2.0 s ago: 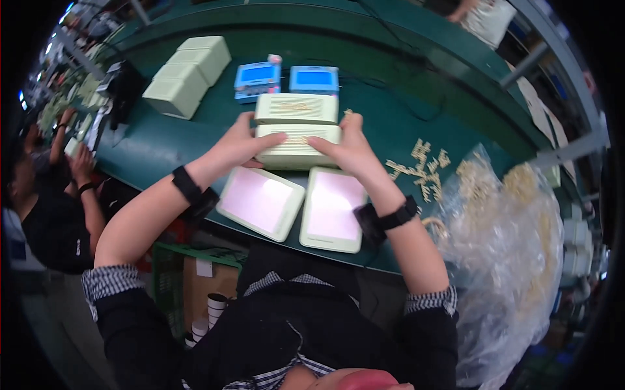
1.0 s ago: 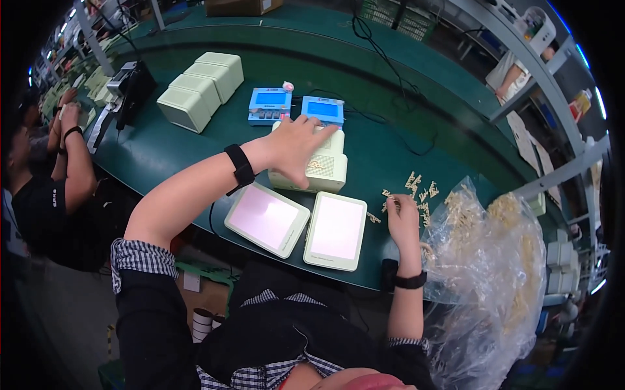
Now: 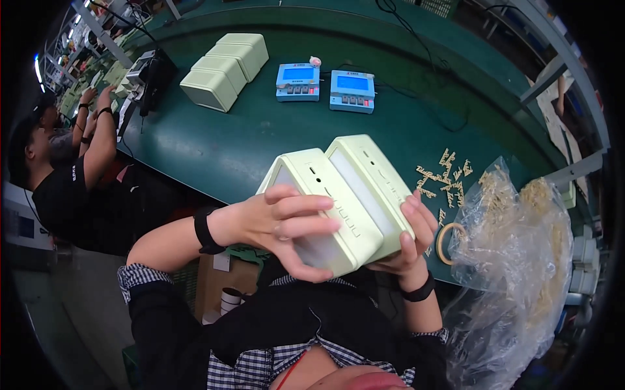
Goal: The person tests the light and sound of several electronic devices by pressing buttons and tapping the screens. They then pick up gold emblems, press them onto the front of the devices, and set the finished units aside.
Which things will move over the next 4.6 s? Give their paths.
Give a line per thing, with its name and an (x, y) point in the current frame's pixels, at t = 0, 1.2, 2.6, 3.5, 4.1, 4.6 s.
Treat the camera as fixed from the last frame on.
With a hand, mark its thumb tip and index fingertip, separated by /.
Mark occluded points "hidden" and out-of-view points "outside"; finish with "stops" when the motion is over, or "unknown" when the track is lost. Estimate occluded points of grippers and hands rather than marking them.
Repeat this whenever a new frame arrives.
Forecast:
pale green speaker with light panel: (373, 195) (359, 195) (357, 193) (354, 208) (355, 205) (354, 202)
pale green speaker with light panel: (320, 212) (281, 173) (255, 138) (241, 141) stops
left hand: (323, 251)/(334, 268) (278, 189)/(318, 204) (250, 163)/(271, 107) (245, 164)/(255, 113) (252, 164)/(258, 114) (251, 165)/(260, 112)
right hand: (352, 240)/(405, 219) (374, 240)/(379, 168) (372, 234)/(380, 165) (374, 235)/(352, 212) (378, 241)/(369, 194) (377, 237)/(369, 186)

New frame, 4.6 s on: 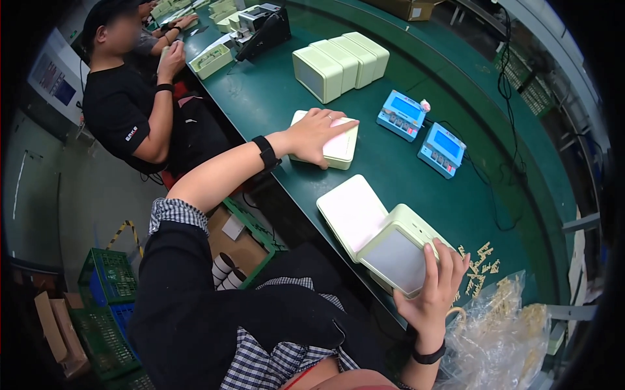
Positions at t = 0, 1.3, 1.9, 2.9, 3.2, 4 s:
pale green speaker with light panel: (407, 251) (431, 195) stops
pale green speaker with light panel: (352, 212) (352, 212) (356, 214) (373, 224) (393, 235) (393, 235)
left hand: (323, 163)/(358, 121) (322, 165)/(354, 120) (366, 259)/(387, 210) (346, 235)/(367, 187) (370, 257)/(389, 192) (374, 263)/(393, 192)
right hand: (405, 289)/(427, 245) (428, 224)/(443, 182) (368, 278)/(401, 247) (377, 263)/(410, 217) (378, 255)/(412, 210) (387, 256)/(402, 214)

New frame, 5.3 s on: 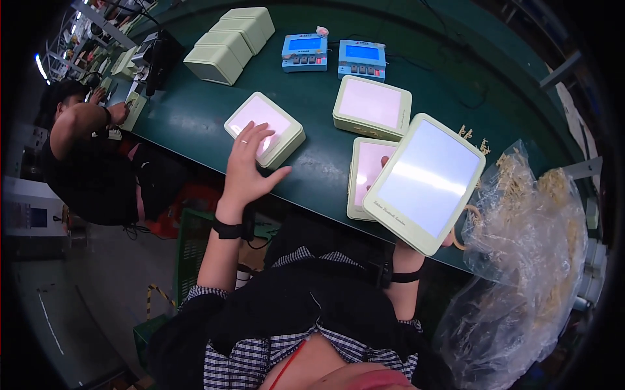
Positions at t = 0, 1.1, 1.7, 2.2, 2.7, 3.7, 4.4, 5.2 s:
pale green speaker with light panel: (265, 130) (273, 116) stops
pale green speaker with light panel: (425, 183) (482, 221) (478, 216) (477, 210) (477, 209) (477, 207) (438, 207) (499, 118)
pale green speaker with light panel: (369, 177) (344, 166) (338, 164) (335, 166) stops
left hand: (282, 161)/(284, 139) (350, 200)/(350, 148) (343, 197)/(346, 142) (354, 194)/(351, 143) (351, 195)/(350, 141) (350, 206)/(350, 144) (329, 208)/(342, 146) (349, 206)/(351, 150)
right hand: (425, 237)/(432, 194) (501, 247)/(497, 194) (496, 248)/(493, 196) (489, 234)/(481, 187) (491, 228)/(478, 183) (491, 224)/(478, 183) (460, 238)/(443, 199) (513, 145)/(505, 130)

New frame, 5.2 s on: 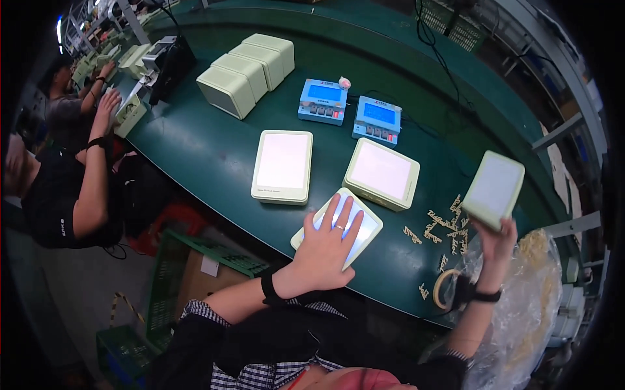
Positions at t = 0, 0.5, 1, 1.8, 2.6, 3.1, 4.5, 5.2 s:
pale green speaker with light panel: (493, 189) (509, 159) (516, 168) (533, 192) stops
pale green speaker with light panel: (338, 231) (337, 235) (341, 230) (363, 245) (364, 237) (346, 226) (348, 232) (351, 237)
left hand: (346, 265)/(357, 214) (344, 271)/(360, 219) (345, 258)/(355, 204) (365, 260)/(348, 184) (365, 245)/(343, 198) (335, 228)/(335, 192) (339, 239)/(333, 195) (349, 244)/(333, 200)
right hand: (502, 216)/(496, 199) (514, 156)/(520, 157) (492, 183)/(503, 155) (328, 310)/(372, 242) (344, 273)/(367, 261) (329, 269)/(349, 255) (333, 275)/(349, 261) (336, 279)/(351, 266)

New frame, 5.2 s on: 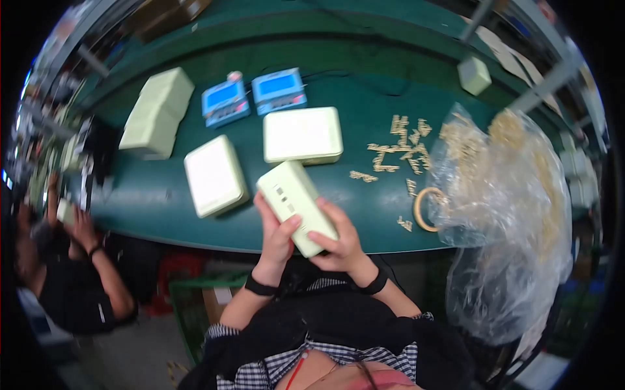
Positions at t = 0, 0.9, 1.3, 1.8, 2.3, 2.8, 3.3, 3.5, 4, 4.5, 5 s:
pale green speaker with light panel: (303, 136) (303, 136) (303, 136) (303, 136) (303, 136) (303, 136) (300, 137) (301, 167) (278, 185) (276, 177) (307, 193)
pale green speaker with light panel: (298, 208) (299, 207) (299, 207) (308, 204) (309, 203) (311, 206) (443, 57) (448, 58) (432, 60) (455, 69) (455, 69)
left hand: (297, 215)/(269, 182) (305, 211)/(277, 180) (301, 215)/(274, 184) (278, 208)/(268, 174) (282, 210)/(268, 174) (317, 212)/(282, 179) (332, 189)/(315, 146) (323, 218)/(300, 177) (301, 228)/(288, 180) (294, 212)/(271, 164) (300, 239)/(288, 174)

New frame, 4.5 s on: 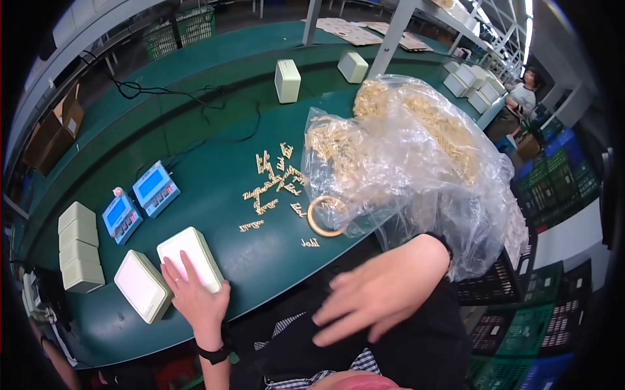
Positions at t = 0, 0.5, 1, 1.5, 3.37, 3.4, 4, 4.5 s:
pale green speaker with light panel: (191, 261) (213, 264) (220, 238) (232, 192) (236, 189) (236, 190) (242, 179) (244, 176)
pale green speaker with light panel: (144, 286) (144, 286) (144, 286) (145, 280) (177, 259) stops
pale green speaker with light panel: (83, 277) (83, 277) (83, 277) (83, 277) (112, 296) (113, 295) (127, 303) (168, 308)
pale green speaker with light panel: (79, 255) (79, 255) (79, 255) (79, 255) (120, 279) (122, 279) (134, 282) (149, 283)
left hand: (220, 283)/(179, 253) (221, 306)/(190, 258) (230, 299)/(177, 258) (184, 285)/(144, 273) (122, 298)/(99, 271) (123, 300)/(98, 273) (134, 314)/(102, 271) (170, 330)/(154, 273)
right hand: (362, 334)/(311, 325) (236, 299)/(213, 252) (240, 253)/(211, 238) (258, 183)/(223, 180) (270, 180)/(224, 176) (268, 176)/(220, 175) (270, 163)/(223, 164) (275, 163)/(223, 163)

